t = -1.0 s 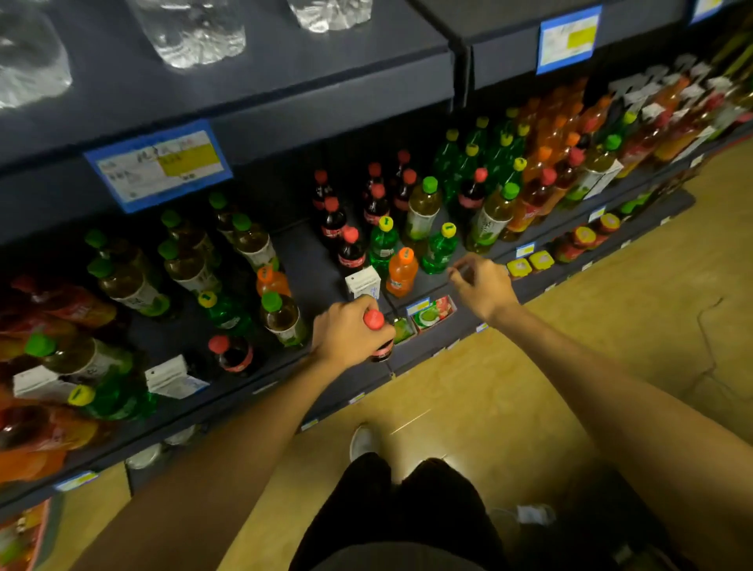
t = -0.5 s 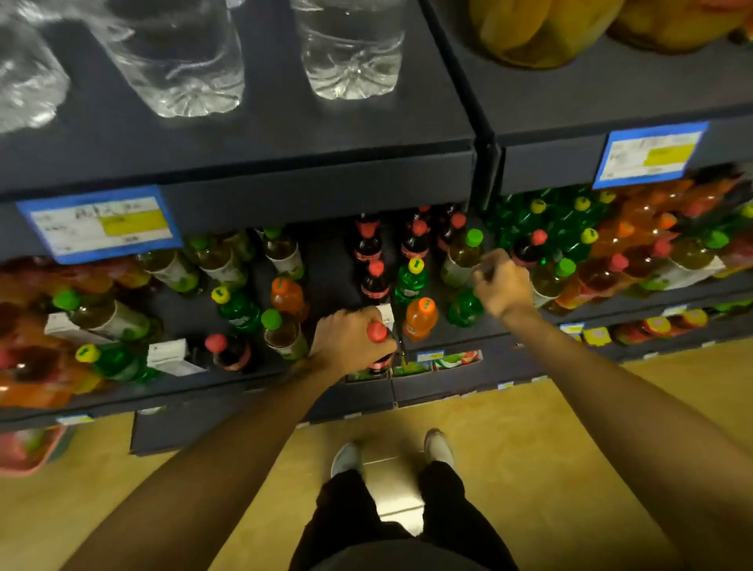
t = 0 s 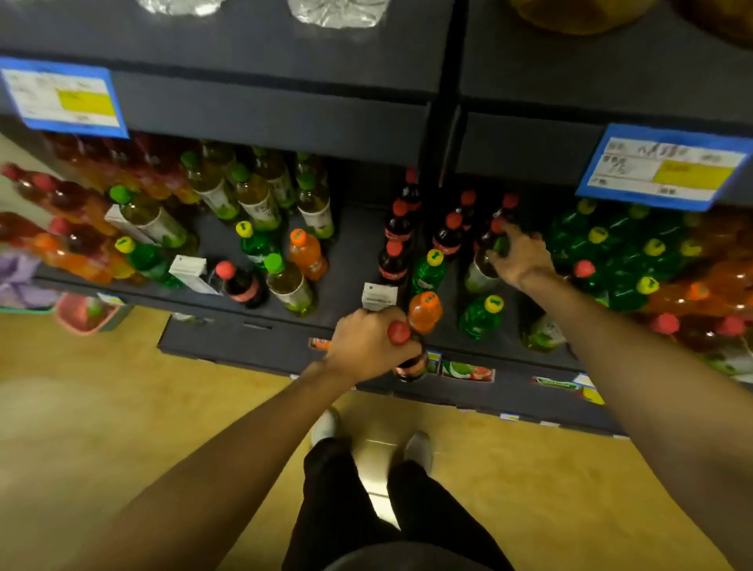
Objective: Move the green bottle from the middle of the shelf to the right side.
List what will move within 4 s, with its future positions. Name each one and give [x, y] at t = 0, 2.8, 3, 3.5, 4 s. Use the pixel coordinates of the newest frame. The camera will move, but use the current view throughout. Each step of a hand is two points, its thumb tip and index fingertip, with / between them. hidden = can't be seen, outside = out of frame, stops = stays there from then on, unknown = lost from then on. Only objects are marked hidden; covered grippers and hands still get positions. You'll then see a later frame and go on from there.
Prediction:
small cola bottle with red cap: [407, 353] [493, 279] stops
green tea bottle with green cap: [485, 266] [562, 323] [534, 328] [375, 352] [203, 357]
left hand: [417, 344]/[401, 330] [478, 251]/[467, 264] [428, 262]/[423, 266] [299, 321]/[305, 319] [114, 363]/[121, 365]
right hand: [489, 251]/[501, 224] [580, 278]/[586, 275] [547, 274]/[559, 280] [374, 267]/[396, 252] [160, 302]/[205, 278]

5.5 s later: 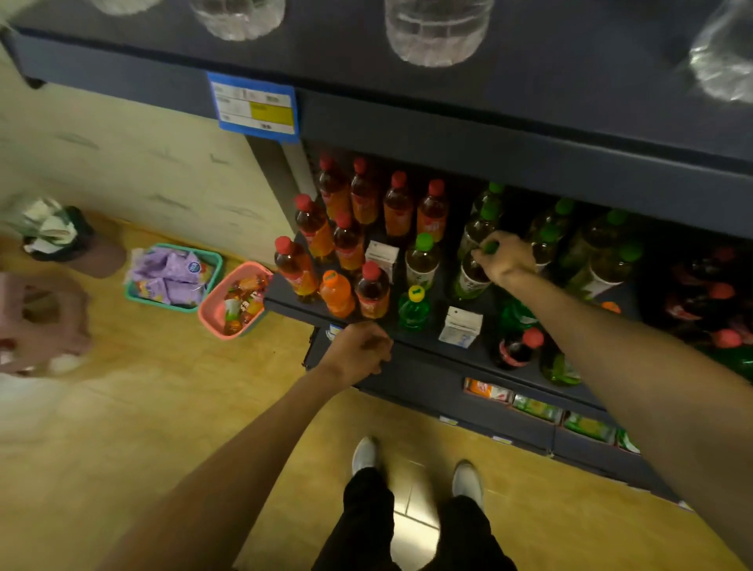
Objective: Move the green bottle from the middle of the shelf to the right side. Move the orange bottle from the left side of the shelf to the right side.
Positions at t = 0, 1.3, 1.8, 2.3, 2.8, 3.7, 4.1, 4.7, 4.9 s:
orange soda bottle: [337, 294] [337, 294] [337, 294] [337, 294] [337, 294] [341, 295] [342, 300] [326, 332] [357, 345]
left hand: [384, 344]/[388, 345] [406, 346]/[413, 346] [434, 351]/[436, 354] [434, 355]/[438, 359] [430, 350]/[435, 355] [329, 288]/[331, 255] [330, 299]/[335, 267] [312, 307]/[295, 307] [349, 307]/[328, 310]
right hand: [473, 249]/[479, 248] [584, 287]/[588, 280] [683, 368]/[688, 361] [667, 333]/[668, 326] [600, 296]/[595, 289] [434, 276]/[429, 273] [456, 297]/[450, 293] [427, 298]/[421, 294] [457, 311]/[450, 309]

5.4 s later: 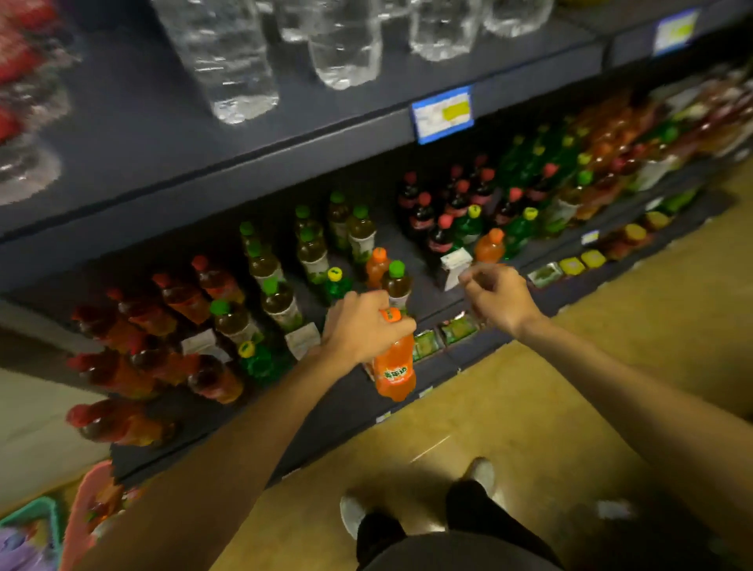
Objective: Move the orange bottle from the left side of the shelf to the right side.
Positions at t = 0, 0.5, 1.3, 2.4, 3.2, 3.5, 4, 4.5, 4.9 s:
orange soda bottle: [394, 359] [616, 320] [709, 224] [744, 149] [743, 133] [731, 134] [695, 147] [689, 149] [689, 149]
brown iced tea bottle with red cap: hidden [698, 140] [698, 140] [698, 140] [737, 145] outside outside outside outside
left hand: [409, 321]/[377, 325] [657, 285]/[624, 274] [743, 193]/[714, 188] [750, 123]/outside outside outside/[742, 117] [719, 128]/[698, 136] [720, 134]/[701, 137] [721, 146]/[719, 149]
right hand: [466, 280]/[463, 284] [736, 283]/[728, 284] outside [735, 106]/[730, 96] outside outside outside outside outside

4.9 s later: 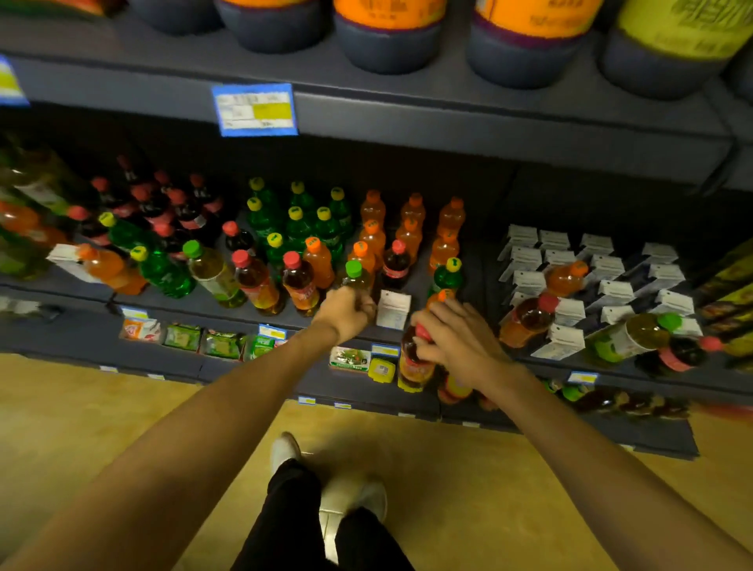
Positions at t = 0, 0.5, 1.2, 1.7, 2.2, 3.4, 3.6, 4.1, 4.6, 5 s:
brown iced tea bottle with red cap: [416, 358] [213, 362] outside outside outside outside outside outside stops
left hand: [361, 311]/[366, 315] [125, 365]/[137, 364] outside outside outside outside outside outside outside outside
right hand: [419, 342]/[425, 333] [194, 360]/[202, 345] outside outside outside outside outside outside outside outside

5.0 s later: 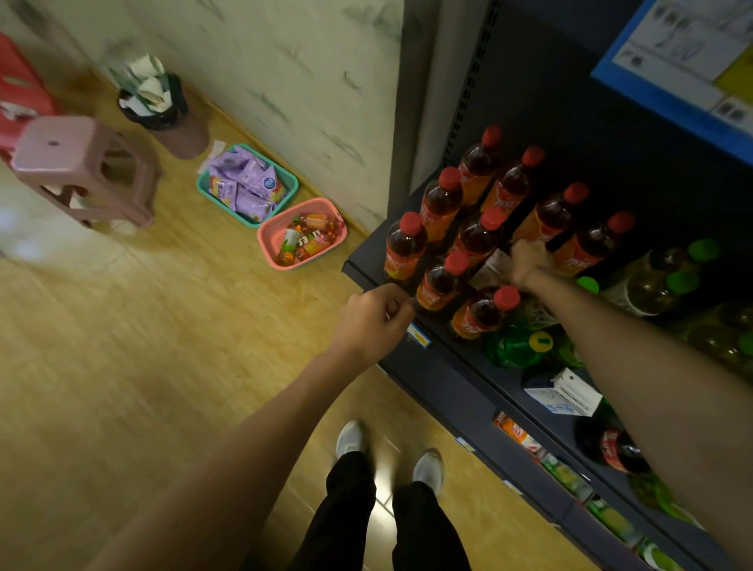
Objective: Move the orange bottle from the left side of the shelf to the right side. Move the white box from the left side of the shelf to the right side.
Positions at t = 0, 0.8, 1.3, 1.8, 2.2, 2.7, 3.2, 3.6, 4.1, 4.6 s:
white milk carton: [493, 270] [574, 253] [694, 488] outside outside outside outside hidden outside outside
left hand: [410, 301]/[410, 309] [471, 334]/[473, 337] [621, 447]/[593, 448] outside outside outside outside outside outside outside
right hand: [507, 263]/[515, 268] [585, 248]/[608, 224] outside outside outside outside unknown

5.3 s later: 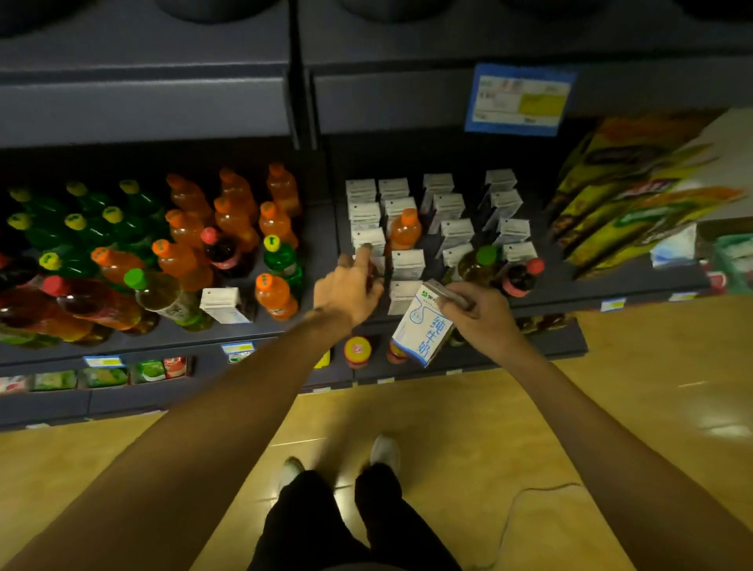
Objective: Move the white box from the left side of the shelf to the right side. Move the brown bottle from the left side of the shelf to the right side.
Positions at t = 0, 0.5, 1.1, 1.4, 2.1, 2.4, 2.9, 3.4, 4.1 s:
white milk carton: [426, 324] [416, 306] [358, 300] [367, 300] [361, 304] hidden hidden hidden hidden
brown iced tea bottle with red cap: [369, 277] [350, 304] [297, 373] [300, 387] [289, 378] [233, 394] [25, 470] outside outside
left hand: [379, 279]/[369, 249] [356, 290]/[330, 280] [295, 359]/[268, 355] [298, 371]/[273, 364] [279, 360]/[253, 362] [198, 366]/[173, 389] outside outside outside
right hand: [436, 301]/[440, 309] [426, 286]/[433, 296] [362, 310]/[361, 281] [370, 304]/[369, 275] [338, 293]/[339, 275] [261, 309]/[261, 298] outside outside outside

